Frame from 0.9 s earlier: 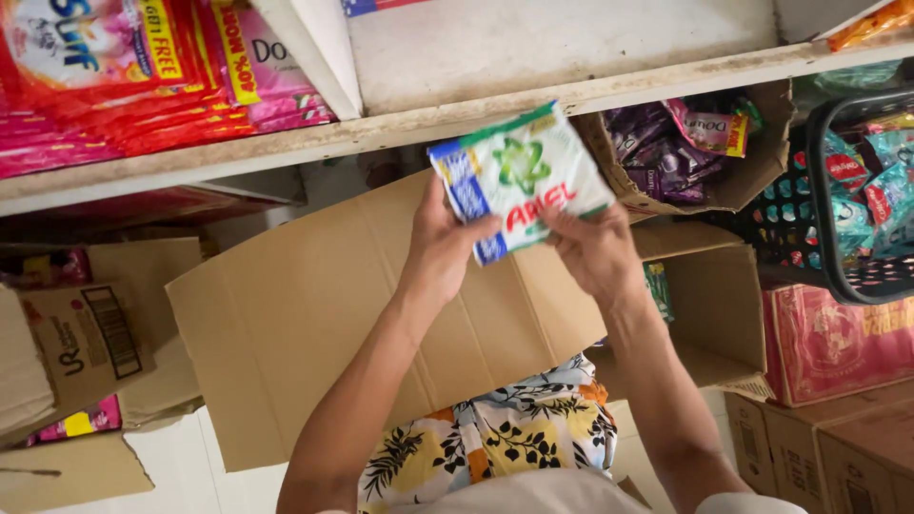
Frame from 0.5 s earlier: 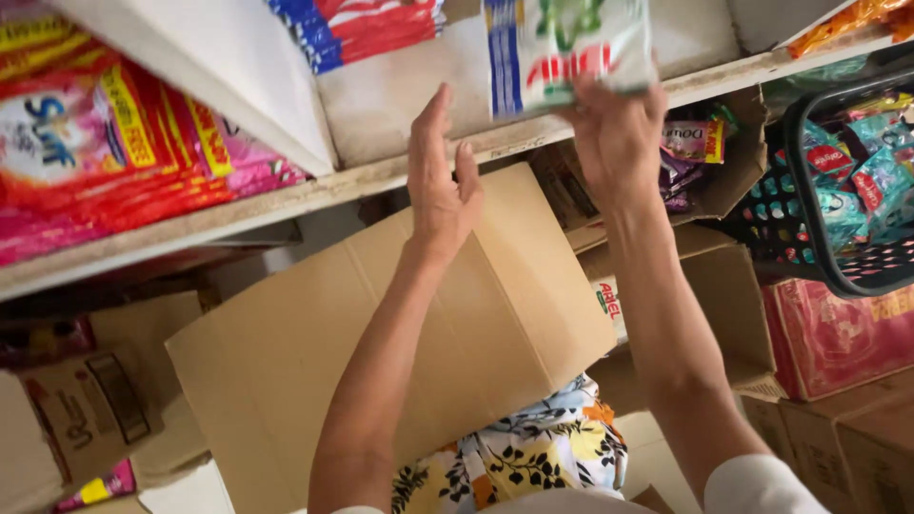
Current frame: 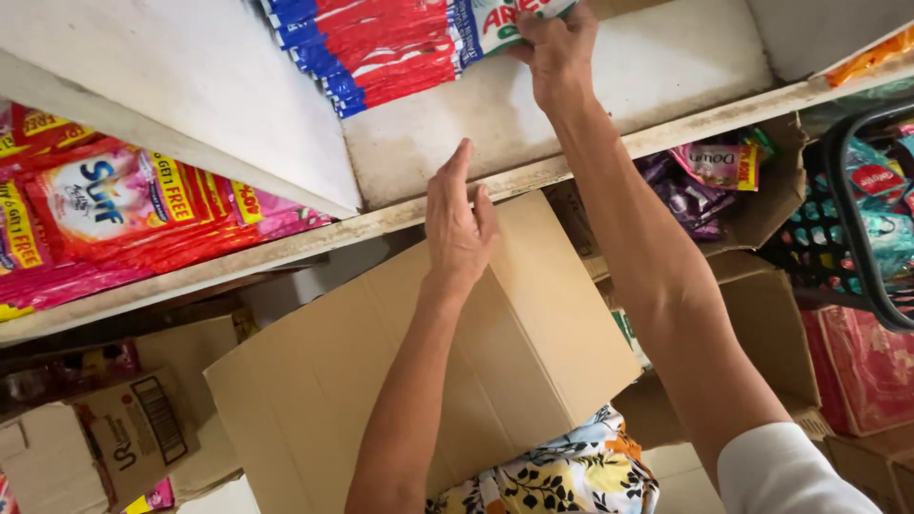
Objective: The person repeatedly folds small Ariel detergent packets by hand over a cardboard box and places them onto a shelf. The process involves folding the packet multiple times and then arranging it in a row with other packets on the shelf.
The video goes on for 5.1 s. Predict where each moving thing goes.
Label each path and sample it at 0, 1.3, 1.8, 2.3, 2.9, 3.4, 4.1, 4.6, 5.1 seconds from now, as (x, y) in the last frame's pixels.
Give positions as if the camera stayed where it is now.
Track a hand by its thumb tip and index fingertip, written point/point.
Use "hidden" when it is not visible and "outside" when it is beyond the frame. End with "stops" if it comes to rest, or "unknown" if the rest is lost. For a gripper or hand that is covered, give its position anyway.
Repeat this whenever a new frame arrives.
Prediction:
white and green Ariel detergent packet: (511, 17) (482, 20) (483, 24) (495, 28) hidden hidden hidden hidden hidden
white and green Ariel detergent packet: hidden hidden hidden hidden hidden (667, 329) (659, 323) (718, 371) (671, 353)
left hand: (480, 190)/(462, 142) (471, 189)/(462, 142) (472, 189)/(467, 146) (474, 192)/(469, 149) (504, 211)/(488, 175) (609, 303)/(631, 291) (574, 284)/(611, 283) (604, 302)/(624, 293) (629, 344)/(627, 323)
right hand: (519, 13)/outside (494, 33)/outside (478, 40)/outside (500, 44)/outside (726, 274)/(713, 281) (643, 359)/(650, 353) (671, 331)/(673, 338) (729, 374)/(731, 358) (745, 359)/(753, 341)

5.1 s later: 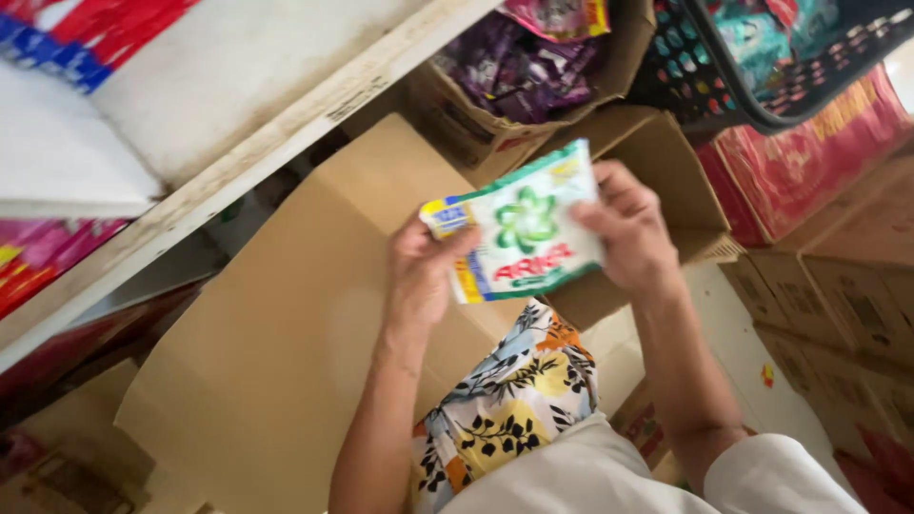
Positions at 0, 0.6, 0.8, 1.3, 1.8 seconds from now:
white and green Ariel detergent packet: (520, 228) (389, 282) (395, 284) (379, 280) (372, 282)
left hand: (477, 235)/(472, 216) (356, 298)/(349, 279) (364, 309)/(354, 287) (353, 303)/(343, 288) (349, 293)/(339, 279)
right hand: (581, 208)/(585, 187) (437, 266)/(429, 247) (432, 288)/(424, 267) (406, 256)/(409, 249) (390, 271)/(384, 264)

